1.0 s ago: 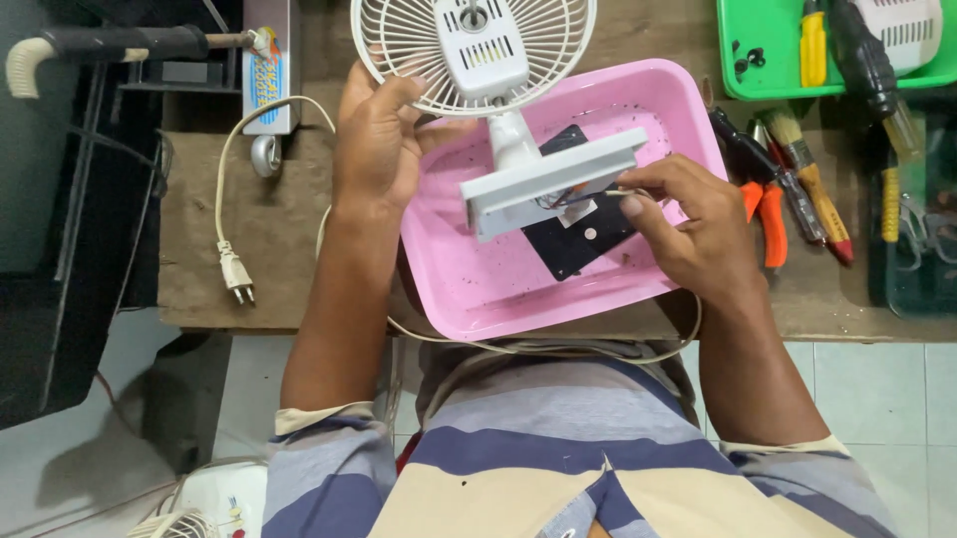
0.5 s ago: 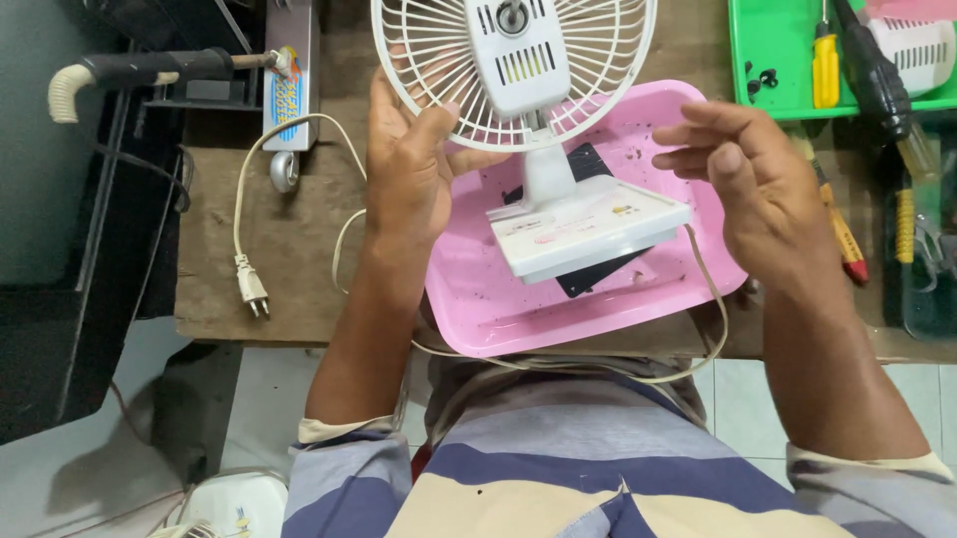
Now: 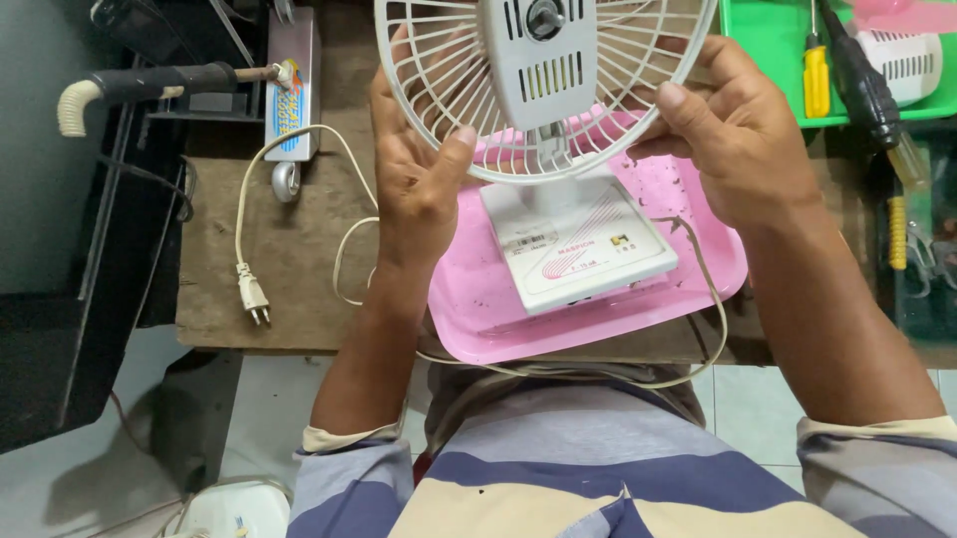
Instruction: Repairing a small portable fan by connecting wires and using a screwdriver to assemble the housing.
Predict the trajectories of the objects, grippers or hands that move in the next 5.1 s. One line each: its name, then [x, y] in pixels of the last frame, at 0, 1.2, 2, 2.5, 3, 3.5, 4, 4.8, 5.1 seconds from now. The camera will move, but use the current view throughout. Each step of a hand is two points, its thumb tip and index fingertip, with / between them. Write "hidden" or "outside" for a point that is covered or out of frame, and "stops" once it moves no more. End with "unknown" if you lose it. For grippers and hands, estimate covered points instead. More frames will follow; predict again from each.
white portable fan with cord: [556, 161] [542, 146] [536, 121] [530, 114] [529, 114] [529, 122] [530, 132] stops
small white plastic clip: hidden hidden [552, 234] [568, 252] [587, 273] [605, 274] [601, 277] [590, 276] [568, 298]
left hand: [469, 132]/[401, 37] [442, 90]/[411, 55] [424, 57]/[398, 12] [430, 67]/[417, 47] [435, 74]/[428, 55] [442, 80]/[426, 55] [436, 78]/[436, 65] [407, 219]/[389, 200] [580, 322]/[566, 282]
right hand: [662, 89]/[656, 56] [657, 66]/[625, 75] [590, 280]/[561, 260] [587, 243]/[572, 250] [590, 264]/[585, 273] [616, 277]/[607, 269] [609, 286]/[611, 275] [593, 289]/[602, 261] [580, 305]/[584, 262]

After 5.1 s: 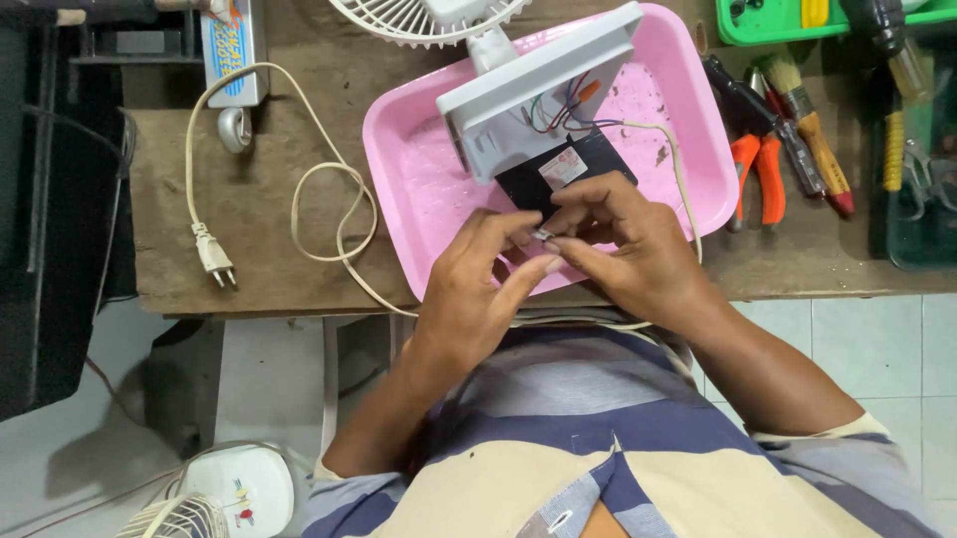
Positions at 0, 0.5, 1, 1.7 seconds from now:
small white plastic clip: [543, 236] [533, 253] [536, 240] [552, 222]
left hand: [554, 260]/[538, 218] [526, 255]/[536, 243] [520, 244]/[530, 237] [535, 226]/[543, 218]
right hand: [557, 244]/[560, 197] [552, 258]/[542, 251] [556, 240]/[550, 238] [577, 214]/[566, 211]

